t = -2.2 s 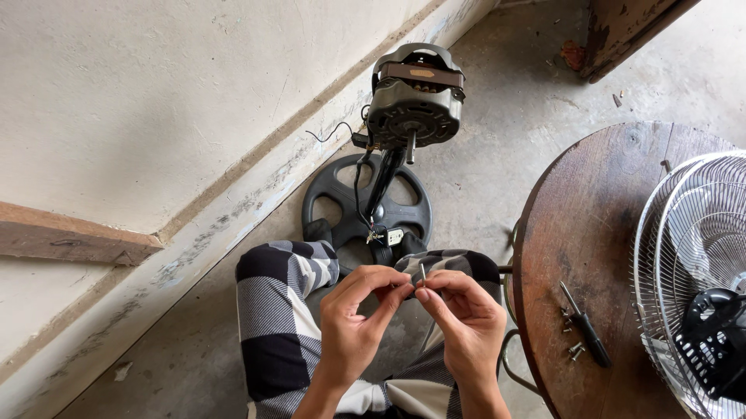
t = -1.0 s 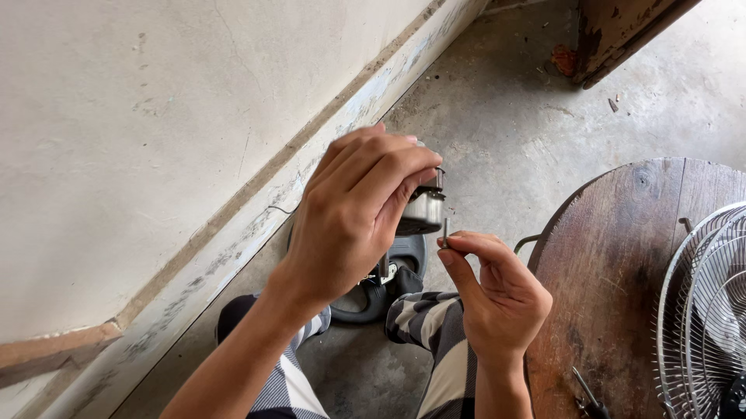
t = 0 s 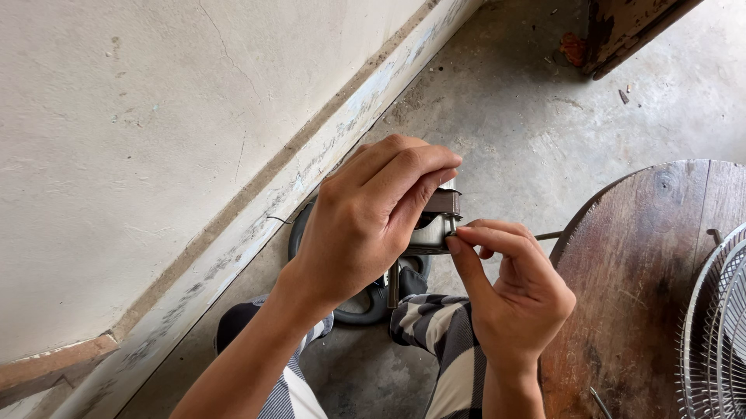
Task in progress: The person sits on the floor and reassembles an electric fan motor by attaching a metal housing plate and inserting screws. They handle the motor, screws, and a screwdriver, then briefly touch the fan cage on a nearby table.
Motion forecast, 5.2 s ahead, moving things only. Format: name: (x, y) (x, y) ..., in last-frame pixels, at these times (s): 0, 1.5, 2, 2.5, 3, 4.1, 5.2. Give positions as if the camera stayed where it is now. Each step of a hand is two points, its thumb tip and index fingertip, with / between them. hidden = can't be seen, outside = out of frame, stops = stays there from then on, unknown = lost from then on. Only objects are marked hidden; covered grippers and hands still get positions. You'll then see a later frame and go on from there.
grey metal fan motor on its stand: (415, 212) (416, 212) (419, 212) (424, 212) (424, 211) (417, 209) (396, 205)
left hand: (449, 181)/(452, 166) (444, 176)/(449, 164) (444, 157)/(446, 144) (449, 157)/(450, 148) (447, 159)/(449, 149) (447, 173)/(455, 161) (410, 280)/(403, 267)
right hand: (455, 242)/(467, 225) (449, 232)/(455, 184) (446, 230)/(455, 185) (454, 234)/(454, 185) (451, 234)/(452, 190) (450, 223)/(456, 187) (426, 260)/(445, 238)

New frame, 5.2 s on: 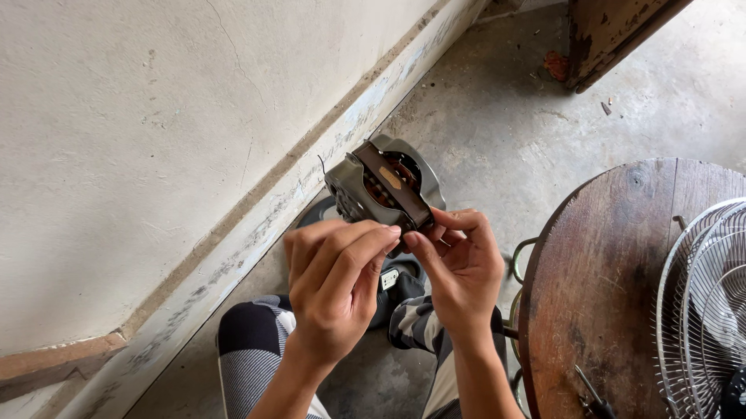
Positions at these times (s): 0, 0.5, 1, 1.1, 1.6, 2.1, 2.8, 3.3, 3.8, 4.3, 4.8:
left hand: (399, 245)/(393, 231) (391, 251)/(379, 240) (381, 244)/(374, 232) (383, 245)/(376, 233) (381, 246)/(373, 237) (382, 245)/(375, 236) (377, 238)/(369, 231) (381, 237)/(372, 233) (381, 229)/(373, 229) (381, 234)/(373, 235) (387, 236)/(378, 238)
right hand: (414, 237)/(430, 217) (417, 245)/(425, 217) (403, 270)/(411, 226) (407, 266)/(414, 223) (419, 264)/(417, 238) (418, 250)/(421, 225) (408, 249)/(413, 230) (406, 241)/(414, 231) stops

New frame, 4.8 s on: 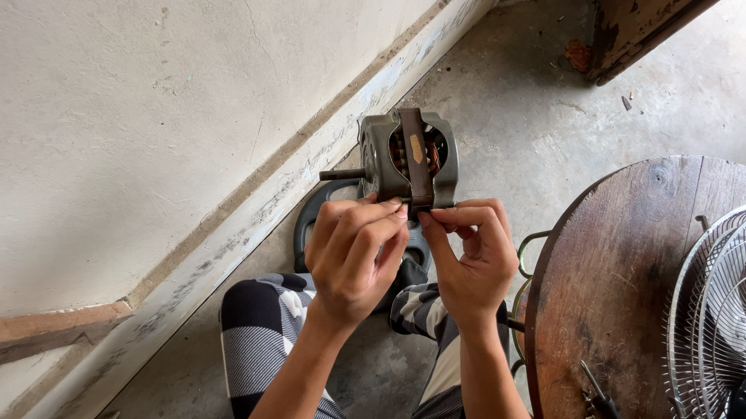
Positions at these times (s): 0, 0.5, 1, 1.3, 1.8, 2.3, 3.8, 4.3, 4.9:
long thin metal screw: hidden hidden hidden hidden hidden (424, 225) (441, 194) stops
right hand: (425, 217)/(437, 212) (429, 215)/(441, 193) (428, 223)/(446, 195) (417, 226)/(428, 206) (416, 222)/(422, 209) (432, 220)/(443, 208) (447, 200)/(454, 186) (446, 202)/(450, 184) (445, 207)/(453, 189)

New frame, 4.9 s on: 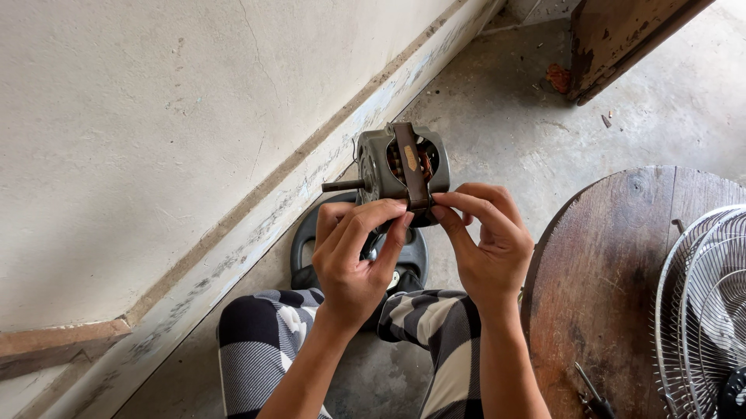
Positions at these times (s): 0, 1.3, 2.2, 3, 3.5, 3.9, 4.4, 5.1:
right hand: (435, 212)/(441, 195) (436, 208)/(441, 196) (438, 207)/(445, 192) (437, 206)/(446, 189) (436, 207)/(441, 193) (438, 204)/(441, 188) (439, 200)/(444, 187) (442, 198)/(444, 188)

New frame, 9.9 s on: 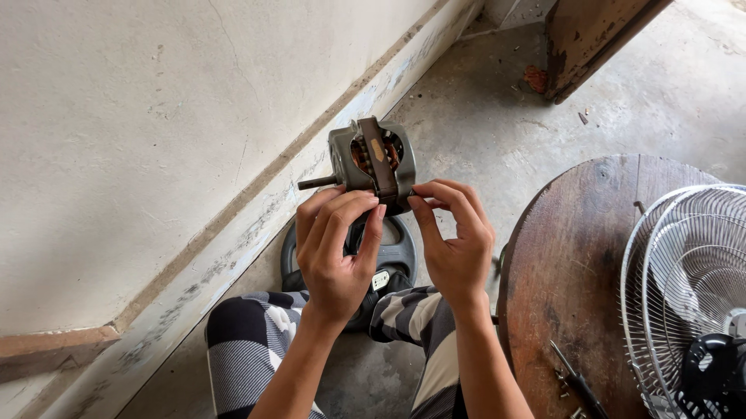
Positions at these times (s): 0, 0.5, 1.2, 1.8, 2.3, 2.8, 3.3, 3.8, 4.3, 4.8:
grey metal fan motor on its stand: (372, 164) (373, 167) (370, 169) (371, 169) (371, 180) stops
long thin metal screw: (410, 193) (412, 198) (410, 200) (411, 201) (436, 221) (539, 278) (641, 346) (717, 410) outside outside
left hand: (382, 208)/(375, 202) (381, 207)/(374, 202) (369, 209)/(363, 203) (370, 213)/(359, 200) (387, 237)/(376, 226) (483, 284)/(479, 275) (575, 336)/(578, 314) (648, 392)/(651, 363) outside/(718, 411) outside/(722, 393)
right hand: (412, 200)/(418, 184) (414, 206)/(418, 191) (410, 207)/(416, 193) (412, 209)/(418, 196) (435, 228)/(442, 216) (536, 285)/(547, 275) (638, 351)/(656, 346) (713, 414)/outside outside outside

